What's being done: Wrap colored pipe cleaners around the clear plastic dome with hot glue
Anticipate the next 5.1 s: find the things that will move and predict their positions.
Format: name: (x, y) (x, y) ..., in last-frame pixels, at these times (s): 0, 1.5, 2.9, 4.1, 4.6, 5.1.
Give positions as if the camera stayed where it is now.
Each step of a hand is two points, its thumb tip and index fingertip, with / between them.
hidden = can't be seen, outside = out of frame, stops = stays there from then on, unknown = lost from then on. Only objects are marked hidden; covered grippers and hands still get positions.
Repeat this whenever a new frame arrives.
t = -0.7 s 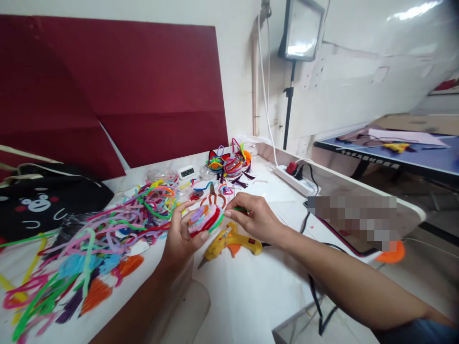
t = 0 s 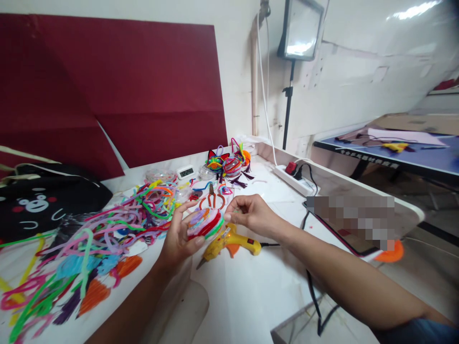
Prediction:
plastic dome wrapped in colored pipe cleaners: (206, 224) (209, 229) (210, 212) (204, 215) stops
left hand: (205, 236)/(195, 204) (196, 238)/(202, 203) (205, 222)/(202, 208) (212, 224)/(197, 208) stops
right hand: (221, 221)/(227, 218) (226, 233)/(222, 228) (220, 222)/(223, 211) (220, 223)/(225, 225) stops

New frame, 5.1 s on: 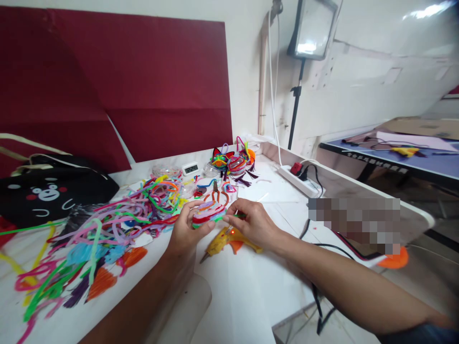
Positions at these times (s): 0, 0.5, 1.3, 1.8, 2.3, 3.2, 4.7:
plastic dome wrapped in colored pipe cleaners: (209, 213) (209, 214) (206, 211) (206, 211) (208, 211) (188, 203) (187, 203)
yellow hot glue gun: (230, 237) (230, 237) (230, 237) (230, 237) (230, 237) (229, 238) (240, 198)
left hand: (216, 220)/(203, 203) (215, 221)/(204, 203) (208, 217)/(201, 203) (205, 217)/(201, 204) (201, 220)/(201, 204) (188, 208)/(182, 198) (192, 212)/(179, 201)
right hand: (225, 217)/(229, 220) (226, 216)/(230, 221) (230, 210)/(232, 215) (232, 206)/(235, 211) (232, 209)/(234, 215) (234, 214)/(237, 219) (234, 204)/(240, 195)

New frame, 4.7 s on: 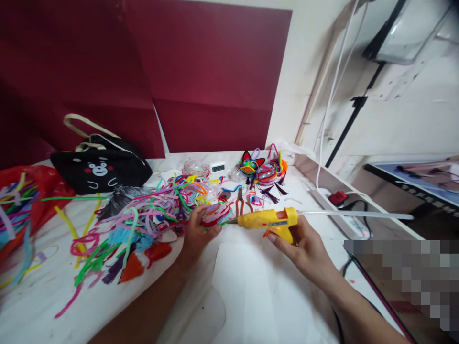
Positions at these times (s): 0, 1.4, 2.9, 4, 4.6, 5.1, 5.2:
yellow hot glue gun: (271, 221) (268, 227) (267, 231) (268, 231) (271, 227) (274, 223) (273, 223)
left hand: (221, 225)/(210, 208) (226, 229)/(214, 210) (228, 231)/(217, 211) (228, 230)/(216, 210) stops
right hand: (270, 235)/(277, 222) (274, 241)/(272, 235) (274, 240)/(270, 234) (275, 238)/(272, 233) (278, 236)/(275, 232) (279, 233)/(278, 230) (280, 233)/(278, 230)

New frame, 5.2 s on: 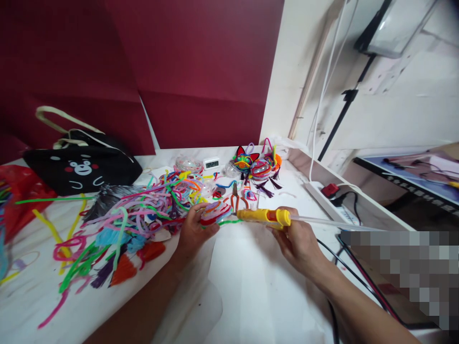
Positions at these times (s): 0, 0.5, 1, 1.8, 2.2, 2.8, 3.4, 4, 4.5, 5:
plastic dome wrapped in colored pipe cleaners: (214, 212) (215, 213) (215, 213) (213, 213) (215, 214) (216, 214) (214, 213) (214, 211) (211, 208) (207, 206)
yellow hot glue gun: (268, 218) (266, 222) (263, 225) (266, 221) (263, 225) (263, 225) (267, 220) (269, 216) (269, 211) (247, 240)
left hand: (219, 224)/(208, 207) (220, 224)/(209, 206) (220, 224)/(209, 207) (217, 223)/(207, 206) (220, 224)/(210, 206) (221, 224)/(210, 207) (218, 222)/(208, 206) (215, 221)/(208, 205) (208, 219)/(203, 204) (207, 217)/(199, 203)
right hand: (274, 227)/(273, 224) (273, 230)/(270, 225) (271, 233)/(267, 227) (273, 230)/(270, 224) (271, 233)/(267, 229) (270, 233)/(268, 227) (274, 229)/(271, 224) (275, 225)/(273, 220) (269, 224)/(275, 216) (252, 254)/(258, 243)

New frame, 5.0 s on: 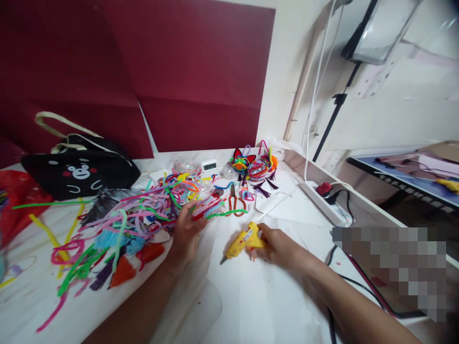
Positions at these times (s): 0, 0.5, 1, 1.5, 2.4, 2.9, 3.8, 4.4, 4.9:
plastic dome wrapped in colored pipe cleaners: (206, 206) (220, 216) (232, 224) (235, 228) (238, 232) (238, 236) (240, 231) (239, 231) (235, 230)
left hand: (206, 217)/(198, 203) (227, 229)/(216, 209) (237, 237)/(223, 212) (235, 241)/(225, 214) (230, 247)/(227, 216) (226, 249)/(233, 217) (226, 238)/(229, 220) (240, 243)/(235, 217) (239, 242)/(230, 217)
right hand: (250, 252)/(255, 242) (250, 243)/(248, 223) (258, 230)/(255, 234) (257, 229)/(257, 233) (256, 241)/(259, 235) (258, 246)/(256, 234) (259, 246)/(253, 225) (244, 248)/(251, 224) (246, 247)/(251, 226)

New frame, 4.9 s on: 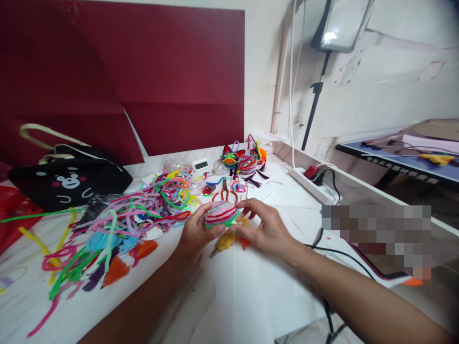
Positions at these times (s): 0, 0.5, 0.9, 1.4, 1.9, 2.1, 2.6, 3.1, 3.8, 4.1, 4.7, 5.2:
plastic dome wrapped in colored pipe cleaners: (221, 214) (220, 213) (221, 214) (223, 216) (220, 218) (219, 218) (218, 218) (216, 217) (198, 202) stops
yellow hot glue gun: (235, 235) (235, 235) (235, 235) (235, 235) (235, 235) (235, 235) (235, 235) (235, 235) (238, 233) (239, 233) (245, 188) (250, 190)
left hand: (225, 224)/(217, 204) (225, 223)/(217, 204) (226, 225)/(218, 204) (228, 228)/(220, 204) (229, 231)/(219, 204) (229, 233)/(217, 203) (226, 236)/(212, 201) (226, 233)/(211, 197) (206, 211)/(194, 193) (204, 211)/(194, 193) (201, 208)/(191, 194) (202, 210)/(194, 196)
right hand: (232, 228)/(236, 209) (235, 224)/(237, 222) (234, 223)/(239, 222) (235, 226)/(242, 212) (233, 229)/(241, 211) (234, 229)/(238, 210) (236, 232)/(237, 209) (233, 230)/(234, 208) (252, 243)/(253, 237) (255, 242)/(253, 238) (253, 205)/(248, 198) (242, 212)/(251, 199)

